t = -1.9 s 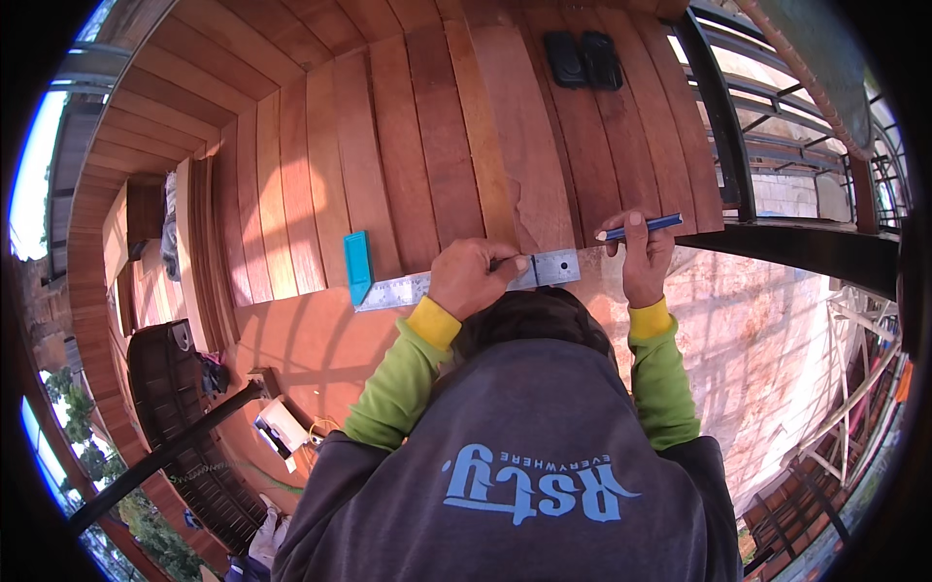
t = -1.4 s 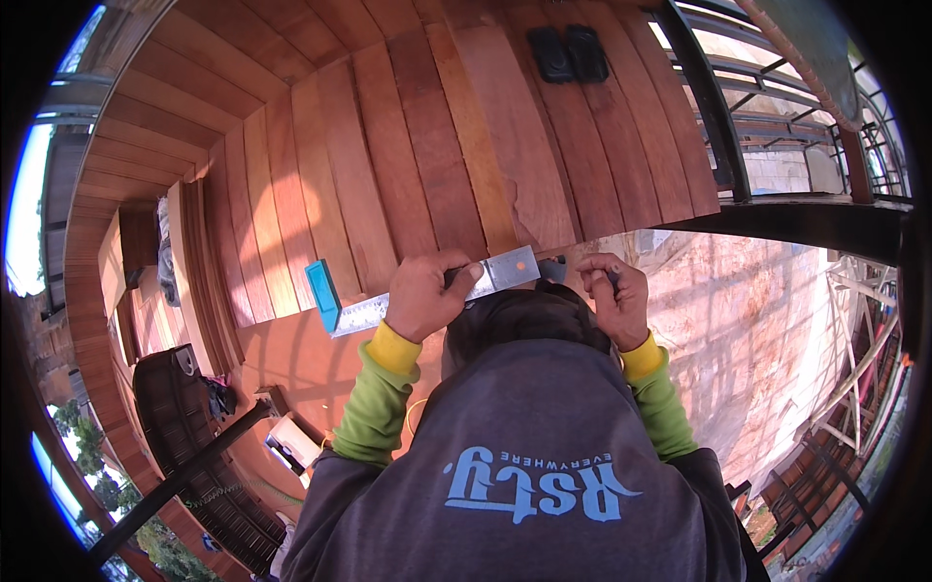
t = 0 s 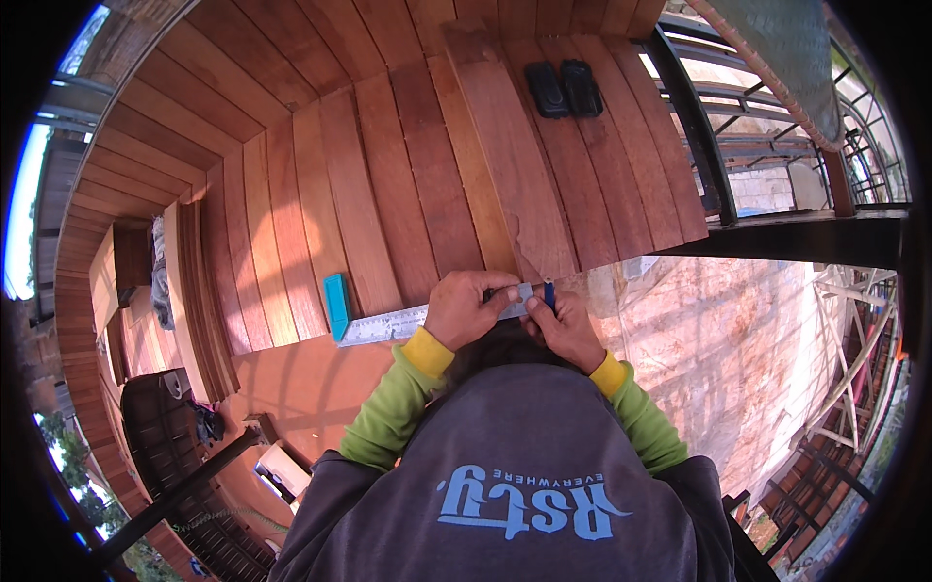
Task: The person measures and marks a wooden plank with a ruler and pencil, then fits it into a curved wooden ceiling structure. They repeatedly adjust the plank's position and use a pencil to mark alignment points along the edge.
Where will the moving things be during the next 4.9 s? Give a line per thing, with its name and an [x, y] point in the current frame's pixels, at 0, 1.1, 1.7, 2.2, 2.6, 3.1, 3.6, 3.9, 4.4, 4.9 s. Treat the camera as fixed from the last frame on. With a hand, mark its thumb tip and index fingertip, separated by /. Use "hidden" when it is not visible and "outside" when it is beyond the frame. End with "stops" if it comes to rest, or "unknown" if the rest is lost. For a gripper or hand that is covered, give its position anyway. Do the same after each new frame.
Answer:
blue carpenter's pencil: [549, 294] [549, 293] [549, 292] [549, 294] [548, 292] [549, 292] [596, 296] [579, 265] [562, 256] [559, 259]
right hand: [530, 297]/[529, 322] [529, 297]/[522, 314] [529, 295]/[527, 316] [529, 298]/[528, 318] [528, 297]/[529, 320] [529, 297]/[529, 318] [576, 287]/[559, 297] [561, 254]/[551, 262] [537, 259]/[541, 265] [536, 261]/[540, 268]

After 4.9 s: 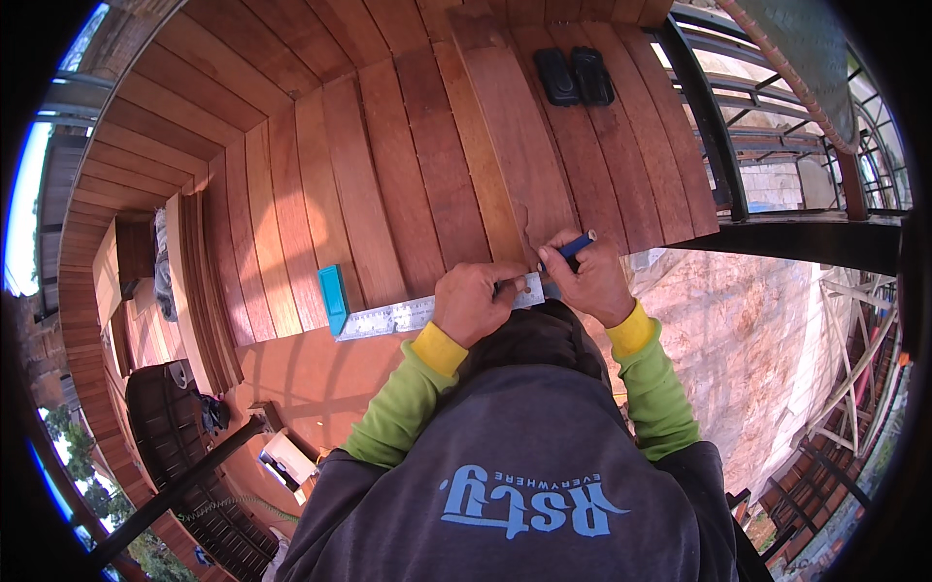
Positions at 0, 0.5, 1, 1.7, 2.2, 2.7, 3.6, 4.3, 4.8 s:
steel try square with teal handle: [424, 310] [423, 311] [423, 312] [424, 310] [423, 309] [423, 308] [423, 308] [422, 309] [422, 340]
blue carpenter's pencil: [568, 250] [567, 251] [567, 251] [570, 252] [567, 252] [569, 253] [568, 252] [564, 253] [644, 258]
left hand: [517, 283]/[521, 273] [517, 283]/[521, 276] [515, 284]/[519, 276] [512, 282]/[523, 277] [515, 284]/[520, 278] [515, 282]/[520, 275] [514, 283]/[520, 276] [513, 282]/[518, 274] [517, 311]/[511, 307]
right hand: [544, 252]/[548, 259] [543, 250]/[550, 259] [542, 253]/[550, 261] [544, 252]/[549, 259] [541, 251]/[549, 261] [541, 252]/[548, 261] [541, 253]/[548, 259] [541, 253]/[547, 258] [644, 238]/[615, 258]

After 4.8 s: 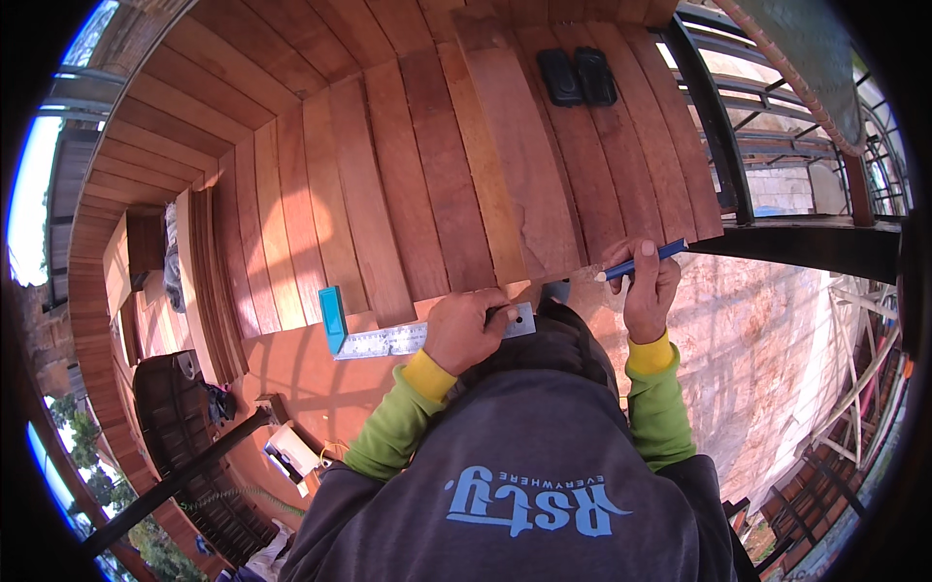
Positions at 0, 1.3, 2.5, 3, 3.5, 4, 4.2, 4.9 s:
steel try square with teal handle: [418, 336] [609, 234] [653, 188] [655, 162] stops
blue carpenter's pencil: [641, 260] [716, 323] [674, 280] [677, 269] [646, 306] [627, 329] [626, 333] [592, 318]
light reddish-brown wooden plank: [363, 192] [363, 192] [363, 192] [363, 192] [365, 190] [359, 192] [361, 195] [502, 140]
left hand: [514, 310]/[509, 306] [690, 327]/[683, 312] [646, 323]/[636, 313] [543, 288]/[534, 279] [410, 235]/[357, 224] [397, 233]/[345, 217] [394, 231]/[351, 217] [517, 156]/[482, 148]
right hand: [641, 240]/[612, 260] [701, 328]/[692, 317] [660, 271]/[649, 282] [673, 251]/[653, 261] [633, 294]/[621, 295] [610, 320]/[603, 311] [613, 318]/[606, 310] [569, 319]/[565, 315]

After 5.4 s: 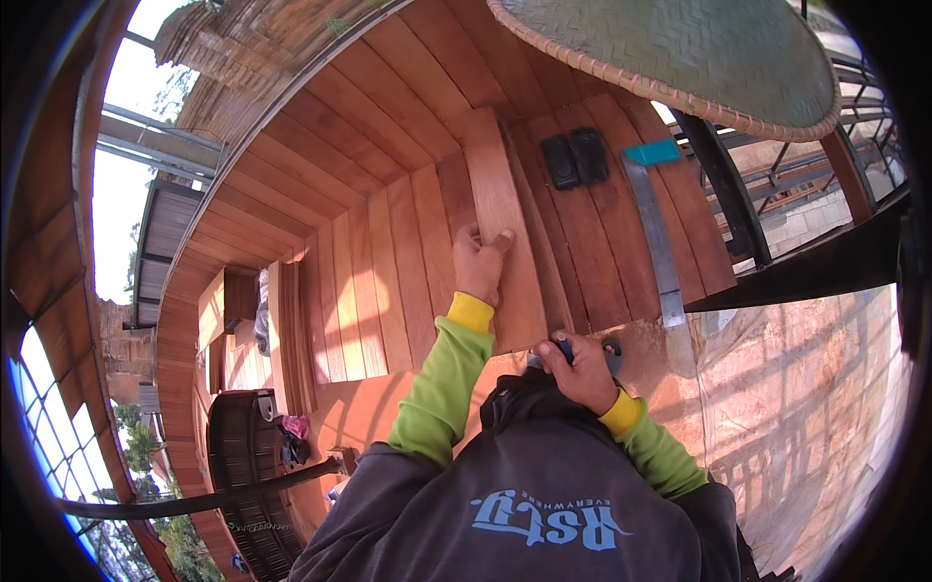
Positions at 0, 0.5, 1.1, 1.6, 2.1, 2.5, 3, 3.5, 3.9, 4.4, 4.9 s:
blue carpenter's pencil: [562, 352] [564, 347] [572, 341] [592, 342] [617, 336] [619, 336] [618, 334] [617, 334] [609, 331] [570, 340] [579, 337]
left hand: [508, 230]/[490, 225] [507, 233]/[491, 225] [542, 355]/[518, 287] [536, 346]/[515, 289] [538, 345]/[519, 290] [539, 345]/[520, 292] [540, 345]/[520, 291] [540, 347]/[521, 291] [543, 348]/[522, 292] [542, 348]/[523, 294] [533, 334]/[516, 281]
right hand: [541, 346]/[551, 361] [540, 339]/[541, 359] [547, 337]/[546, 357] [571, 329]/[562, 350] [600, 322]/[583, 338] [603, 321]/[586, 338] [601, 320]/[585, 336] [601, 319]/[584, 336] [589, 320]/[580, 329] [557, 336]/[562, 309] [552, 343]/[557, 303]

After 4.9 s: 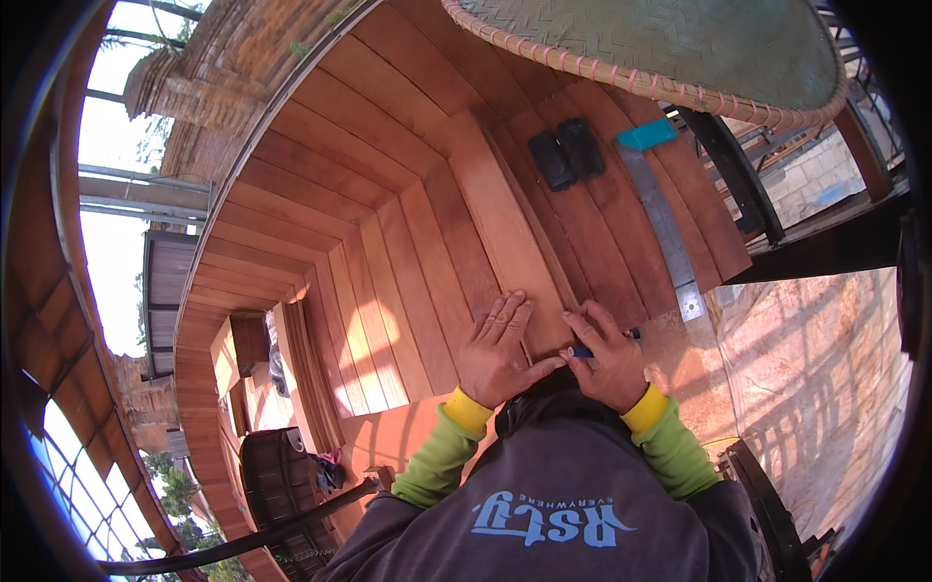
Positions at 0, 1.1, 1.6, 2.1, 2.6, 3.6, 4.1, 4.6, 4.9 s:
blue carpenter's pencil: [597, 346] [558, 367] [567, 365] [575, 360] [597, 252] [526, 171] [521, 162] [490, 109] [501, 131]
light reddish-brown wooden plank: [504, 228] [507, 251] [513, 246] stops
left hand: [550, 349]/[524, 298] [478, 144]/[437, 149] [487, 135]/[444, 151] [475, 142]/[450, 155] [477, 141]/[457, 162] stops
right hand: [570, 356]/[569, 315] [552, 365]/[553, 321] [562, 366]/[557, 321] [570, 362]/[562, 316] [588, 234]/[575, 231] [517, 170]/[520, 178] [510, 163]/[518, 172] [480, 107]/[489, 115] [490, 131]/[501, 141]

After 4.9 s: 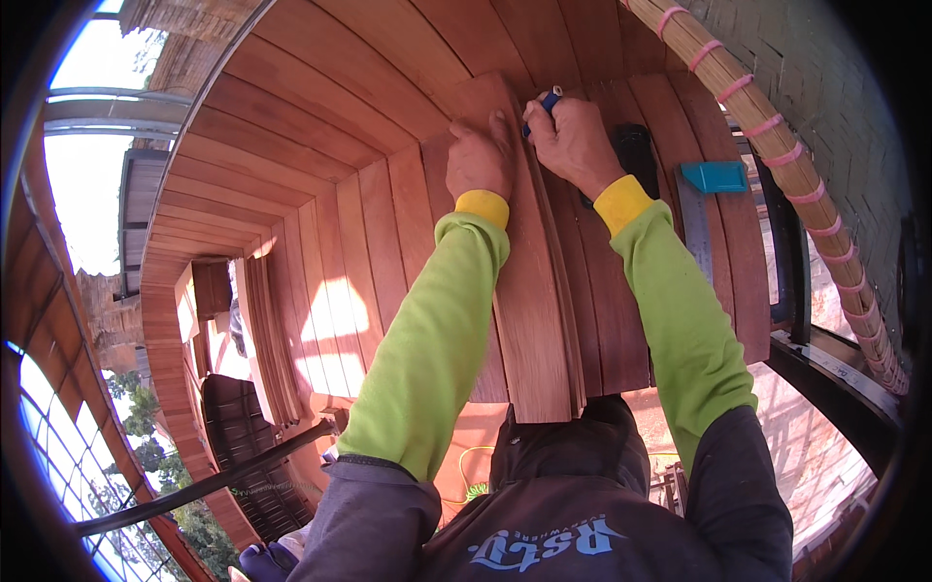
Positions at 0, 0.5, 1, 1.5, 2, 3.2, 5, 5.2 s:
blue carpenter's pencil: [542, 111] [597, 395] [617, 399] [599, 434] [598, 430] [592, 328] [572, 209] [578, 227]
right hand: [529, 107]/[539, 122] [576, 388]/[578, 377] [601, 405]/[603, 387] [578, 423]/[580, 413] [578, 420]/[582, 413] [569, 346]/[576, 336] [553, 212]/[563, 216] [561, 233]/[566, 235]

